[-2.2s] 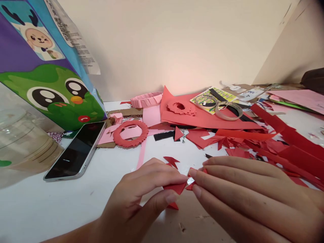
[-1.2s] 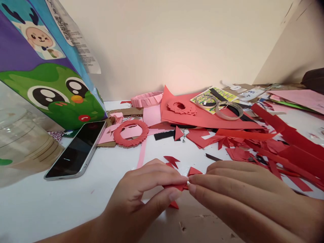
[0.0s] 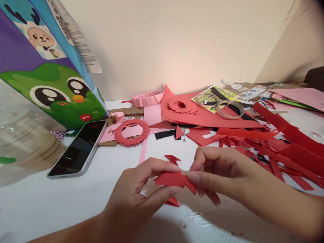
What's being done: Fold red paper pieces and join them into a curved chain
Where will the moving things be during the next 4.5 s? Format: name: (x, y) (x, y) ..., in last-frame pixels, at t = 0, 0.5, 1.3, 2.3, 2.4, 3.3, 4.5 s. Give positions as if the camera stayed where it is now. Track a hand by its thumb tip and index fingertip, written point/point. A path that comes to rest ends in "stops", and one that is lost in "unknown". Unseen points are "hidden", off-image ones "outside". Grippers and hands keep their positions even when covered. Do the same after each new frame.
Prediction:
red folded paper chain: (171, 180) (172, 184) (171, 180) (171, 177) (170, 176) (165, 175) (170, 182)
red folded paper triangle: (190, 184) (190, 189) (187, 185) (185, 180) (184, 178) (175, 167) (183, 177)
left hand: (176, 185)/(177, 174) (182, 192)/(181, 178) (178, 185)/(177, 174) (173, 182)/(176, 171) (173, 180)/(175, 169) (168, 177)/(169, 172) (175, 186)/(172, 180)
right hand: (181, 174)/(193, 183) (182, 176)/(195, 189) (181, 177)/(189, 184) (179, 182)/(196, 198) (179, 178)/(193, 193) (186, 192)/(172, 184) (179, 182)/(184, 190)

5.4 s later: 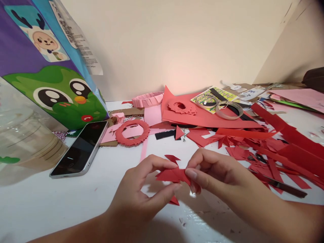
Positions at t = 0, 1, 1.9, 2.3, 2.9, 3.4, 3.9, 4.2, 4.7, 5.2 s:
red folded paper chain: (172, 175) (170, 170) (164, 164) (162, 167) (171, 181) (169, 182) (169, 185) (171, 177) (170, 179) (168, 178)
red folded paper triangle: hidden hidden (195, 165) (187, 167) (195, 178) (190, 180) (195, 182) (187, 174) (185, 180) (183, 176)
left hand: (176, 184)/(175, 172) (175, 171)/(171, 165) (167, 158)/(168, 158) (163, 162)/(165, 167) (168, 181)/(178, 186) (169, 180)/(178, 187) (173, 182)/(181, 189) (173, 177)/(178, 176) (172, 175)/(182, 175) (177, 185)/(179, 171)
right hand: (181, 169)/(192, 184) (178, 169)/(188, 181) (194, 168)/(192, 173) (186, 168)/(186, 169) (192, 178)/(191, 186) (196, 183)/(194, 197) (191, 183)/(190, 192) (183, 175)/(180, 176) (179, 175)/(191, 185) (178, 168)/(190, 182)

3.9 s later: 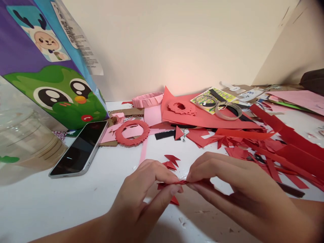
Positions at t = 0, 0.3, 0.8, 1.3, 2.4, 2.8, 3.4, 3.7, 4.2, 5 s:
red folded paper chain: (170, 184) (171, 176) (170, 179) (169, 178) (166, 172) (168, 170) (167, 171) (169, 176) (168, 179) (167, 178)
red folded paper triangle: (195, 182) (187, 174) (186, 180) (183, 176) (179, 172) hidden hidden hidden hidden hidden
red folded paper triangle: (204, 184) (204, 184) (204, 184) (204, 184) (204, 184) (200, 178) (196, 170) (192, 164) (195, 177) (188, 179)
left hand: (174, 181)/(182, 188) (174, 176)/(178, 176) (172, 175)/(182, 175) (178, 184)/(179, 171) (177, 172)/(173, 167) (175, 172)/(170, 164) (171, 167)/(168, 166) (172, 176)/(178, 177) (172, 180)/(178, 182) (172, 180)/(179, 180)
right hand: (191, 182)/(190, 191) (183, 175)/(180, 176) (179, 174)/(191, 185) (178, 167)/(190, 181) (194, 171)/(203, 176) (196, 181)/(202, 188) (187, 177)/(194, 177) (192, 168)/(192, 162) (195, 179)/(193, 187) (202, 174)/(195, 187)

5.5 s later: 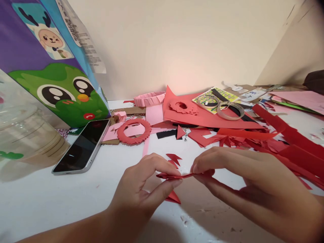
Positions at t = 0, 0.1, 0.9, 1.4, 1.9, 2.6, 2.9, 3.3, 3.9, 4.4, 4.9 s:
red folded paper chain: (169, 176) (169, 176) (173, 182) (168, 177) (168, 177) (169, 176) (172, 174) (176, 175) (180, 180) (168, 179) (167, 174)
red folded paper triangle: (198, 173) (198, 174) (195, 176) (188, 177) (188, 178) (196, 176) (189, 175) (193, 177) (190, 180) (190, 178) (187, 178)
left hand: (174, 179)/(181, 181) (174, 179)/(180, 180) (171, 180)/(185, 186) (171, 177)/(177, 180) (171, 176)/(176, 178) (175, 177)/(188, 179) (170, 173)/(189, 176) (170, 172)/(192, 175) (180, 178)/(199, 176) (176, 180)/(183, 167) (171, 176)/(179, 165)
right hand: (204, 172)/(196, 181) (201, 173)/(194, 181) (197, 174)/(193, 182) (212, 187)/(194, 193) (213, 190)/(196, 198) (200, 172)/(197, 185) (206, 176)/(200, 193) (229, 201)/(205, 200) (211, 187)/(200, 199) (185, 173)/(189, 178) (181, 170)/(193, 181)

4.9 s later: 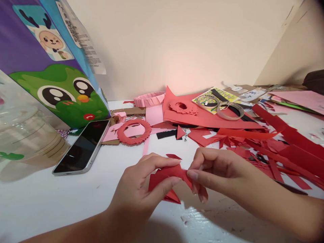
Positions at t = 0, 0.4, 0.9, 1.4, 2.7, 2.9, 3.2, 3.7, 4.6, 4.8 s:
red folded paper chain: (167, 175) (168, 176) (165, 172) (165, 172) (172, 173) (175, 179) (176, 181) (179, 182) (175, 182) (178, 183)
red folded paper triangle: (187, 178) (188, 178) (184, 172) (183, 171) hidden hidden hidden hidden hidden hidden
red folded paper triangle: (172, 197) (172, 197) (172, 197) (172, 197) (206, 165) (204, 177) (201, 180) (198, 175) (199, 177) (200, 177)
left hand: (171, 176)/(179, 165) (175, 176)/(182, 167) (173, 174)/(178, 165) (174, 172)/(174, 164) (172, 174)/(180, 174) (175, 180)/(180, 182) (174, 181)/(180, 185) (174, 181)/(182, 190) (176, 180)/(180, 188) (177, 182)/(181, 190)
right hand: (181, 170)/(193, 181) (181, 168)/(196, 184) (177, 178)/(191, 188) (177, 180)/(190, 190) (198, 166)/(201, 169) (197, 176)/(202, 184) (195, 180)/(198, 188) (190, 176)/(192, 181) (193, 177)/(194, 185) (194, 178)/(194, 185)

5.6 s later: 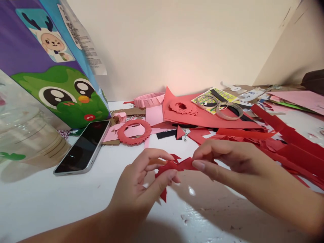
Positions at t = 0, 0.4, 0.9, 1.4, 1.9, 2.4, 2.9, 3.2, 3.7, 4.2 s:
red folded paper chain: (166, 170) (165, 173) (168, 172) (167, 170) (163, 162) (161, 163) (162, 163) (163, 162) (163, 158) (168, 166)
red folded paper triangle: (189, 164) (187, 177) (187, 178) (186, 176) (176, 160) hidden hidden hidden hidden hidden
red folded paper triangle: hidden hidden hidden hidden hidden (176, 176) (179, 161) (186, 155) (185, 153) (195, 159)
left hand: (173, 168)/(174, 163) (172, 171)/(183, 165) (176, 171)/(187, 168) (178, 175)/(183, 164) (171, 159)/(168, 154) (167, 155)/(161, 151) (164, 154)/(163, 149) (166, 157)/(164, 156) (167, 151)/(167, 155) (171, 161)/(171, 166)
right hand: (191, 161)/(193, 170) (186, 183)/(193, 192) (183, 178)/(190, 187) (181, 173)/(193, 186) (183, 159)/(177, 162) (177, 193)/(168, 190) (190, 167)/(180, 170) (186, 153)/(189, 148) (188, 151)/(186, 152) (190, 160)/(191, 164)

